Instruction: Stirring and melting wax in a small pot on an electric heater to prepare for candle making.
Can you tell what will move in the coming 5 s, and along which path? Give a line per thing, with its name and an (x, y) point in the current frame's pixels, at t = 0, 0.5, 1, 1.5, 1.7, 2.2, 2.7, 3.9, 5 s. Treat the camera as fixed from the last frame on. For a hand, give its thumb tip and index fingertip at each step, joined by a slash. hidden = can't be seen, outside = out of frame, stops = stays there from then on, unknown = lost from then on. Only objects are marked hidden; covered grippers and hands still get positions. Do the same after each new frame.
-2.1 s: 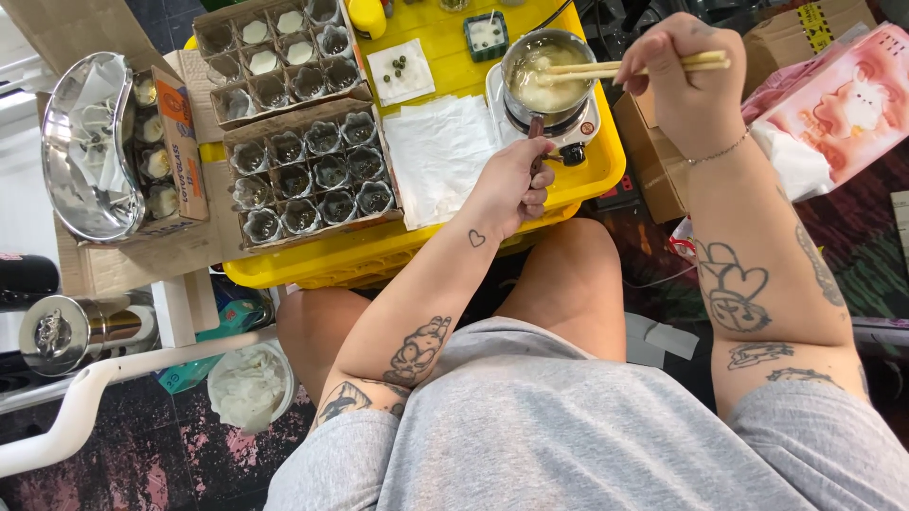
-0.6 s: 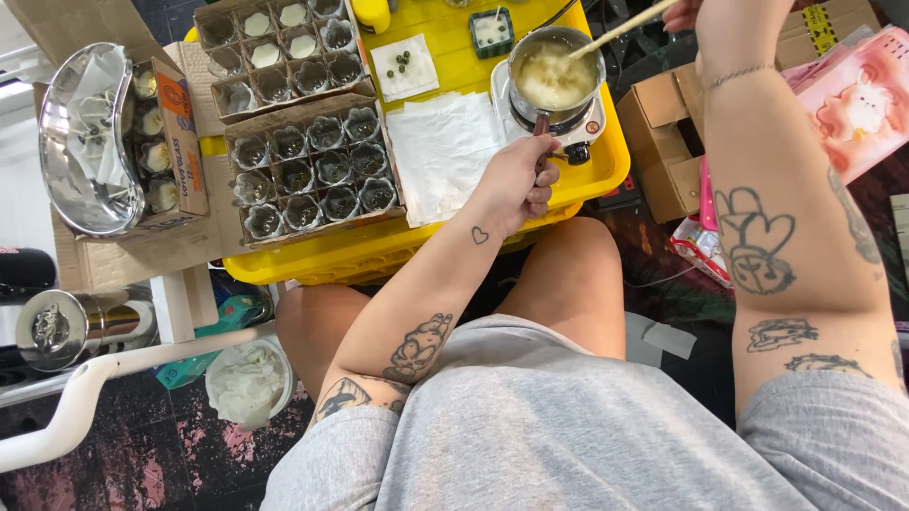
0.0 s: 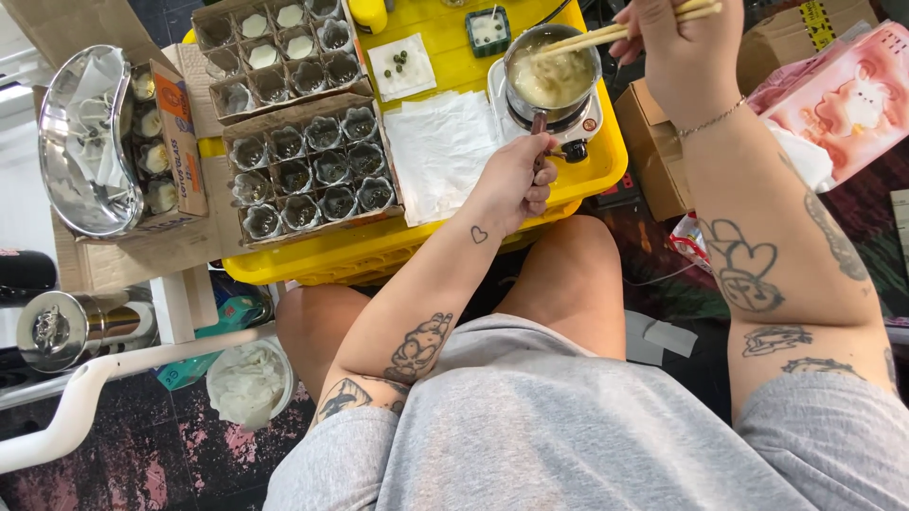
pair of wooden chopsticks: (625, 30) (639, 63) (579, 63) (660, 22) (628, 52) (570, 19) (621, 53) (610, 34) (579, 25)
right hand: outside/(636, 24) (649, 13)/(645, 67) (557, 36)/(577, 68) outside/(670, 14) (629, 5)/(627, 53) outside/(565, 9) outside/(616, 40) outside/(602, 27) outside/(571, 13)

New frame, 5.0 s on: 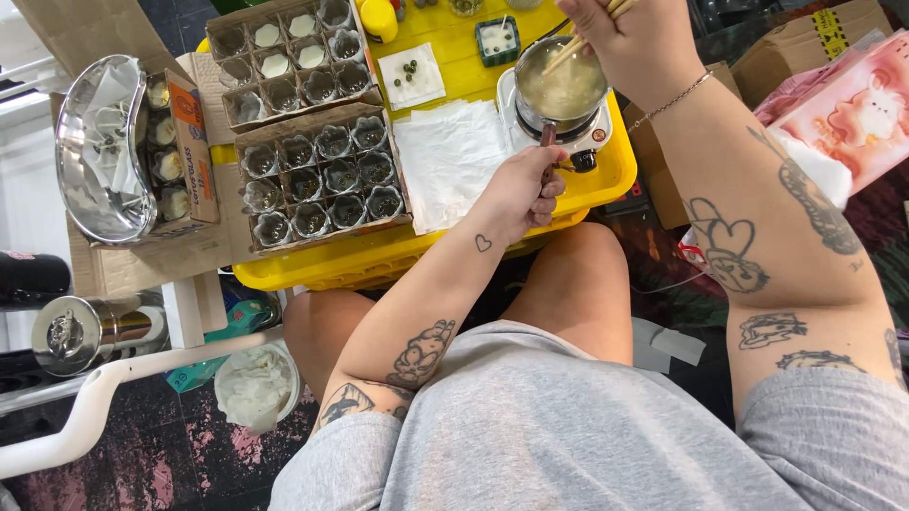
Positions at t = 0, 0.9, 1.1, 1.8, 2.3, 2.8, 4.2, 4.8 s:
pair of wooden chopsticks: (587, 35) (595, 74) (633, 51) (611, 70) (595, 71) (623, 45) (603, 87) (646, 65)
right hand: (569, 3)/(578, 24) (569, 42)/(600, 78) (627, 2)/(626, 51) (588, 52)/(608, 74) (579, 58)/(600, 73) outside/(616, 30) (583, 70)/(603, 94) (639, 27)/(645, 72)

